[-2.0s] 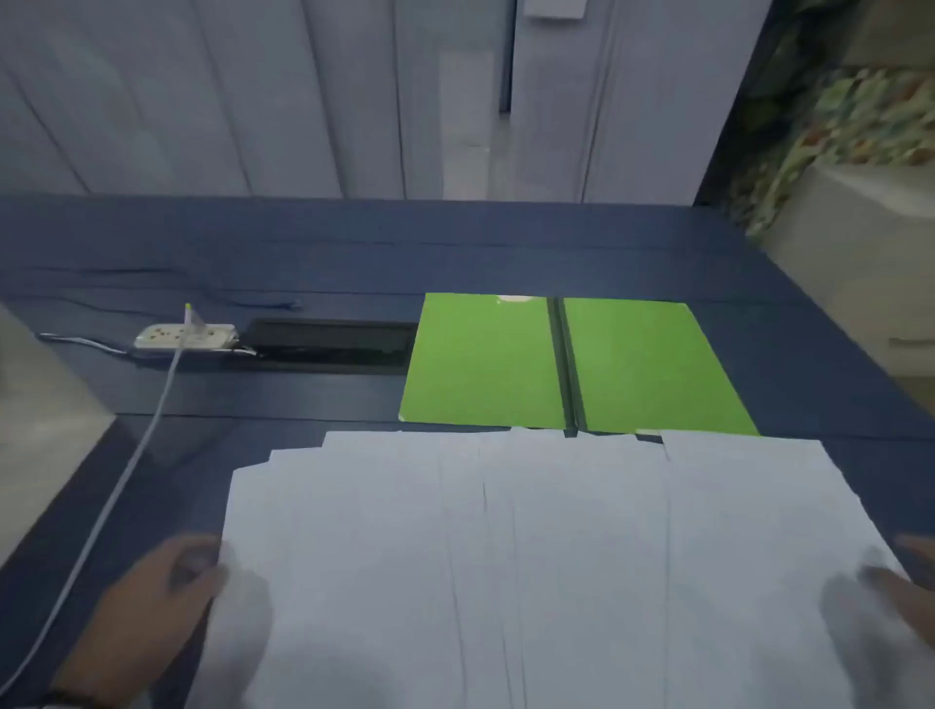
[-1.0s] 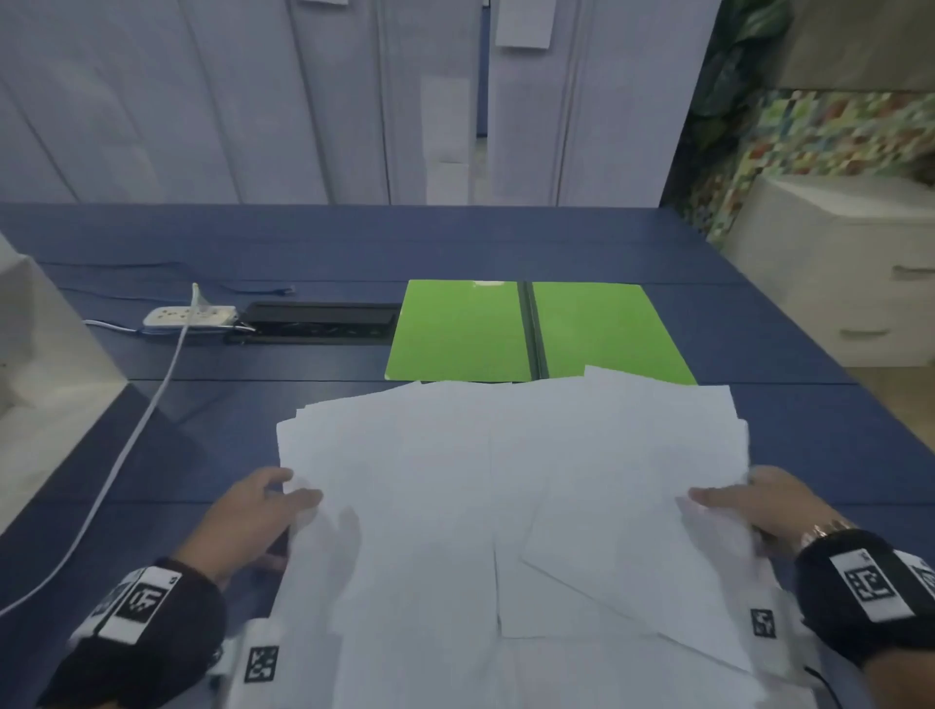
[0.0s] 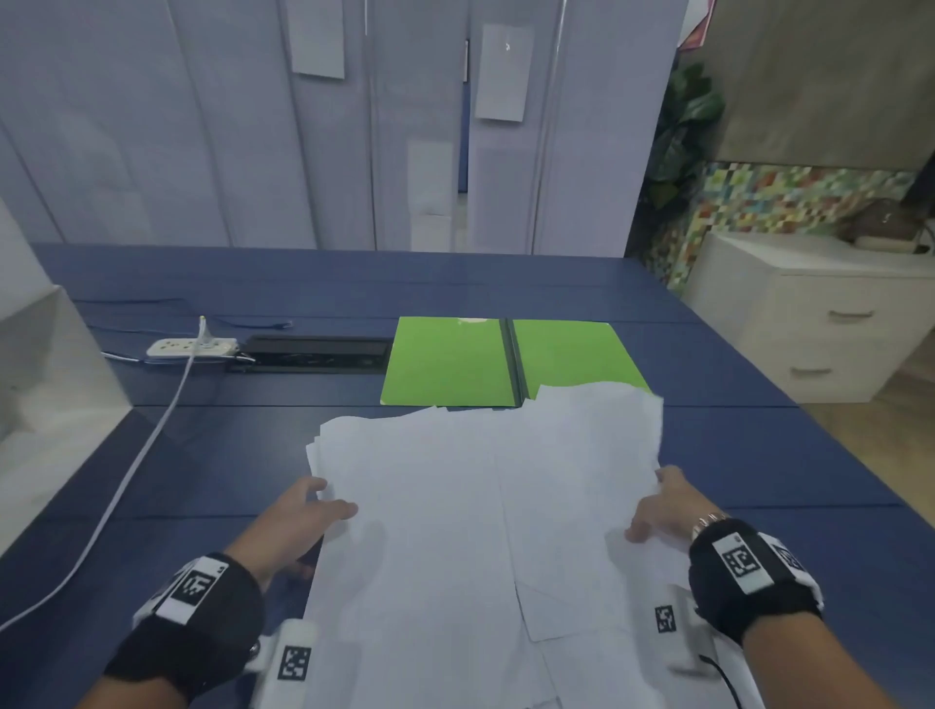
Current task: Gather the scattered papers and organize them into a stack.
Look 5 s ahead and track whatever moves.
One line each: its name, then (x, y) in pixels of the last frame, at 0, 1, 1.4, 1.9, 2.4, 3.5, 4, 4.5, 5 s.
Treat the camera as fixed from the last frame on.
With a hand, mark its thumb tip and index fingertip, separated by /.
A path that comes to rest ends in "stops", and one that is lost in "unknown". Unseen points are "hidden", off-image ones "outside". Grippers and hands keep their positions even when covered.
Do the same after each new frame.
white paper sheets: (497, 556) (515, 540) (558, 503) (589, 421) (498, 499) (483, 533) stops
left hand: (355, 508)/(333, 488) (356, 551)/(362, 492) (360, 545)/(361, 491) (377, 531)/(375, 481) (360, 476)/(353, 460) (388, 489)/(376, 475) (380, 475)/(365, 450) (384, 483)/(379, 478) (374, 508)/(373, 538)
right hand: (641, 539)/(661, 489) (633, 503)/(643, 496) (714, 425)/(721, 426) (755, 310)/(779, 303) (557, 449)/(576, 438) (548, 470)/(566, 473) (562, 485)/(574, 482) (559, 484)/(574, 493) (541, 486)/(559, 490)

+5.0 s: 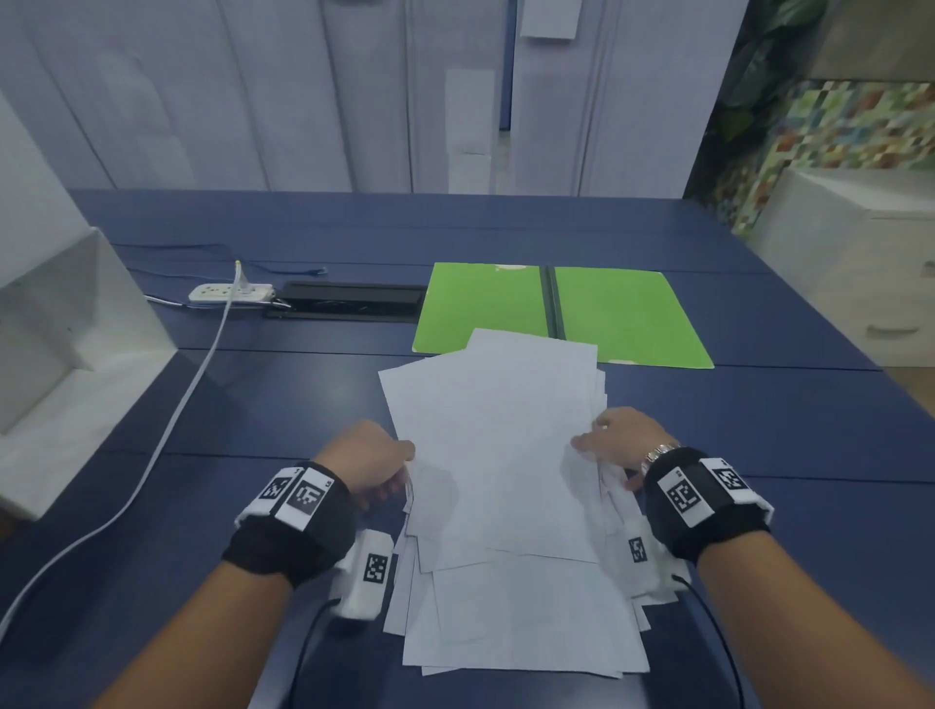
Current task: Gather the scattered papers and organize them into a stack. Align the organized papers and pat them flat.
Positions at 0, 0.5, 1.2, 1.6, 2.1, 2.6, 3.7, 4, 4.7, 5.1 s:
white paper sheets: (511, 490) (511, 490) (513, 502) (508, 501) (507, 507) (501, 508) (525, 254) (529, 251) (527, 265) (525, 268)
left hand: (406, 458)/(404, 487) (412, 428)/(400, 440) (451, 438)/(425, 423) (446, 447)/(436, 428) (444, 446)/(429, 428) (438, 456)/(435, 426) (452, 307)/(428, 254) (469, 272)/(417, 199) (471, 270)/(429, 215) (477, 258)/(450, 205)
right hand: (578, 444)/(598, 449) (584, 430)/(611, 429) (568, 446)/(587, 442) (560, 453)/(581, 435) (564, 452)/(580, 442) (566, 462)/(572, 454) (578, 307)/(601, 271) (590, 293)/(612, 255) (602, 294)/(608, 251) (594, 278)/(595, 240)

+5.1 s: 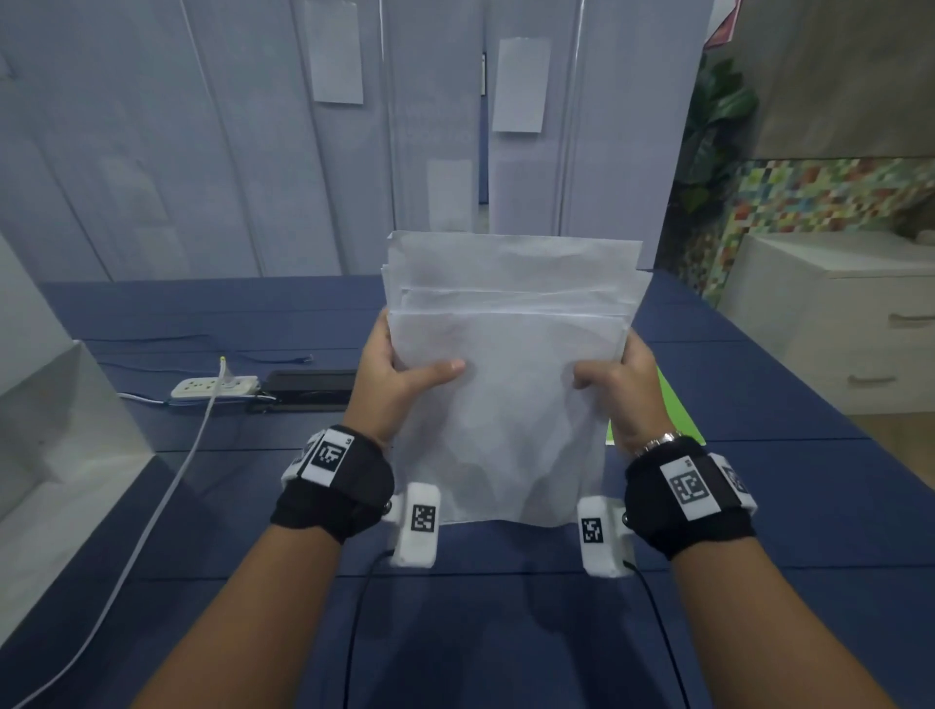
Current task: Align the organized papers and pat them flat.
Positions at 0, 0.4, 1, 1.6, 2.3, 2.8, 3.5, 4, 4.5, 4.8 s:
white paper sheets: (507, 373) (507, 383) (502, 405) (504, 408) (502, 403) (481, 410) (509, 444) (512, 444) (515, 426) (513, 440)
left hand: (459, 369)/(431, 315) (451, 394)/(423, 343) (457, 414)/(436, 363) (459, 419)/(446, 378) (456, 435)/(450, 398) (421, 386)/(440, 362) (416, 449)/(411, 423) (425, 453)/(421, 425) (431, 446)/(423, 418) (432, 456)/(407, 424)
right hand: (576, 380)/(574, 341) (581, 414)/(576, 372) (567, 429)/(561, 396) (559, 430)/(559, 402) (553, 419)/(553, 398) (561, 373)/(570, 369) (599, 444)/(601, 420) (602, 443)/(606, 412) (598, 436)/(606, 415) (600, 446)/(607, 424)

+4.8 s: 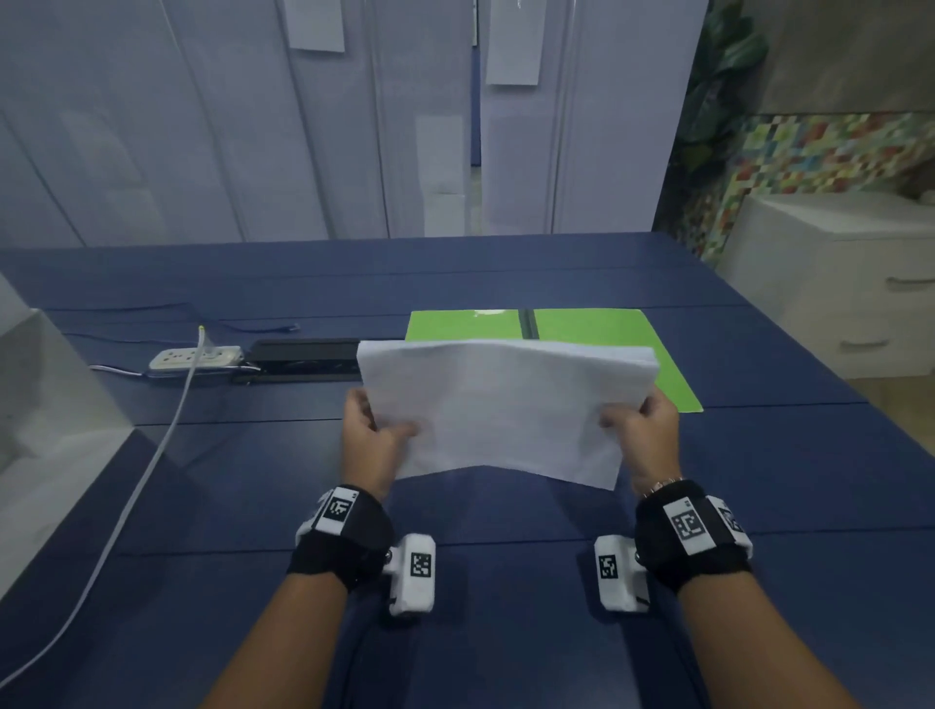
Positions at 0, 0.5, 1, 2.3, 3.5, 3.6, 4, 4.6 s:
white paper sheets: (507, 409) (502, 373) (517, 390) (496, 383) (493, 369) (494, 369) (497, 370) (498, 363)
left hand: (422, 427)/(396, 393) (422, 398)/(404, 366) (439, 416)/(428, 397) (443, 400)/(431, 367) (453, 398)/(445, 369) (453, 399)/(444, 370) (450, 395)/(431, 355) (457, 411)/(442, 369)
right hand: (598, 414)/(605, 392) (591, 391)/(597, 361) (593, 410)/(595, 388) (550, 392)/(549, 367) (567, 271)/(566, 238) (563, 281)/(593, 224) (553, 379)/(558, 356) (550, 406)/(553, 385)

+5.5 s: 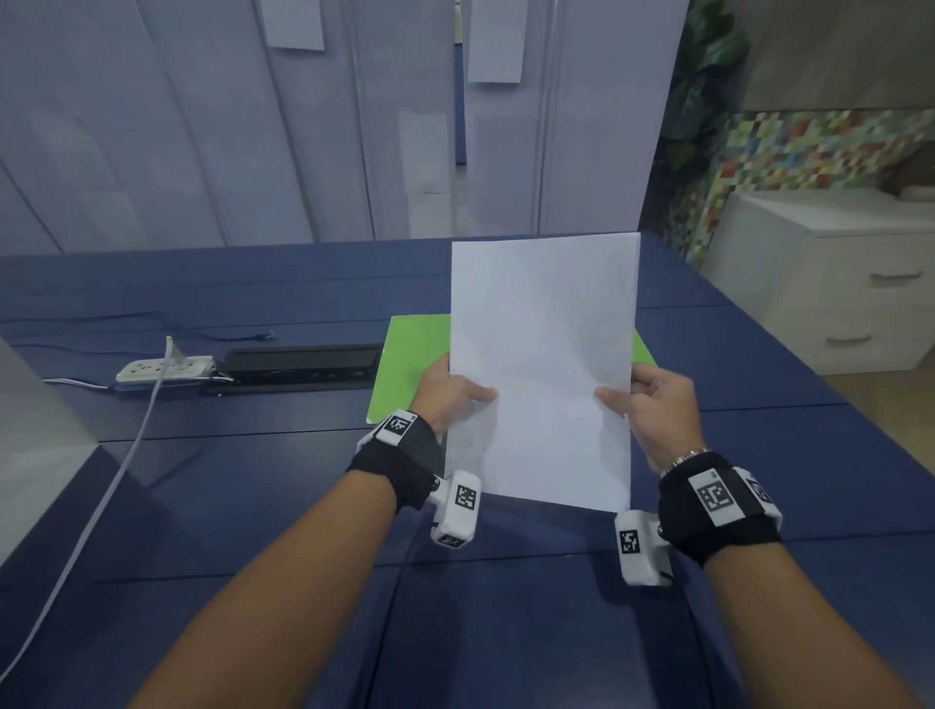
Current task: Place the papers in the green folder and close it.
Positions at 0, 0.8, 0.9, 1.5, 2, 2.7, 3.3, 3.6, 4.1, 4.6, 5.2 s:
white paper sheets: (542, 370) (615, 444) (605, 462) (552, 474) (504, 494) (503, 501) (503, 502) (504, 504) (509, 499) (515, 508) (515, 508)
green folder: (416, 355) (466, 427) (457, 443) (423, 512) (415, 507) (415, 507) (415, 507) (415, 507) (415, 507) (420, 500) (450, 489)
left hand: (493, 397)/(486, 367) (476, 493)/(473, 491) (467, 515)/(466, 491) (341, 609)/(359, 539) (405, 574)/(431, 485) (400, 573)/(440, 492) (406, 565)/(445, 506) (402, 565)/(444, 505) (361, 535)/(392, 477) (264, 553)/(197, 512) (438, 399)/(449, 395)
right hand: (597, 395)/(596, 370) (664, 454)/(667, 426) (654, 469)/(657, 443) (611, 480)/(610, 459) (569, 488)/(579, 452) (577, 487)/(592, 462) (575, 488)/(581, 468) (564, 481)/(584, 464) (565, 478)/(570, 468) (574, 464)/(589, 426) (615, 443)/(610, 435)

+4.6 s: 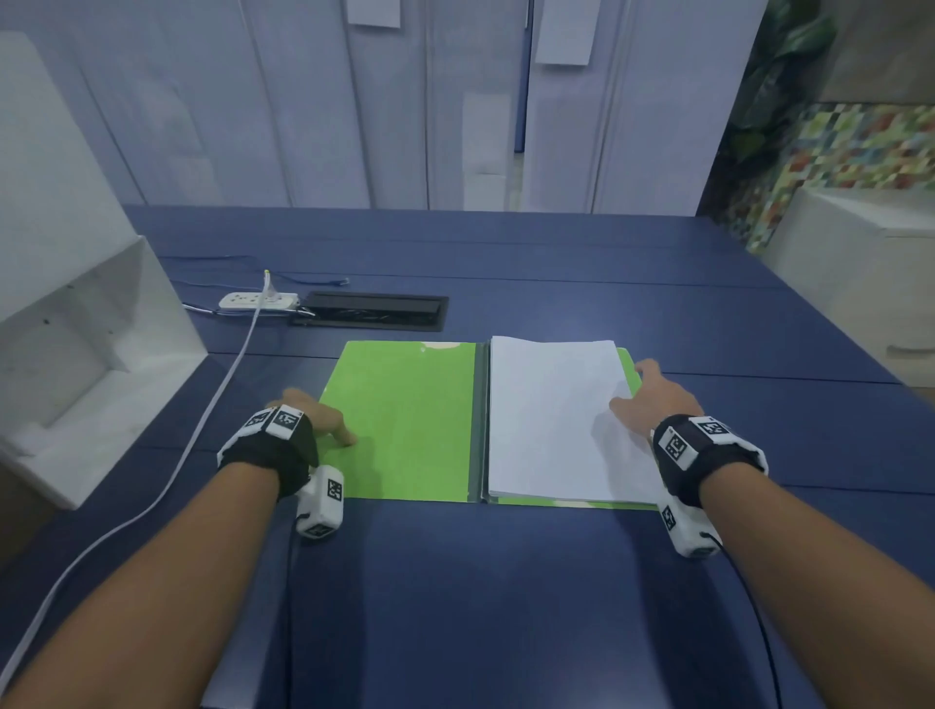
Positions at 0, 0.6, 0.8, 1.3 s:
green folder: (479, 421) (527, 380) (585, 413) (575, 415)
left hand: (349, 445)/(293, 409) (527, 299)/(530, 305) (568, 432)/(558, 414) (521, 511)/(514, 396)
right hand: (622, 402)/(638, 373) (662, 387)/(657, 383) (694, 404)/(684, 411) (632, 509)/(633, 383)

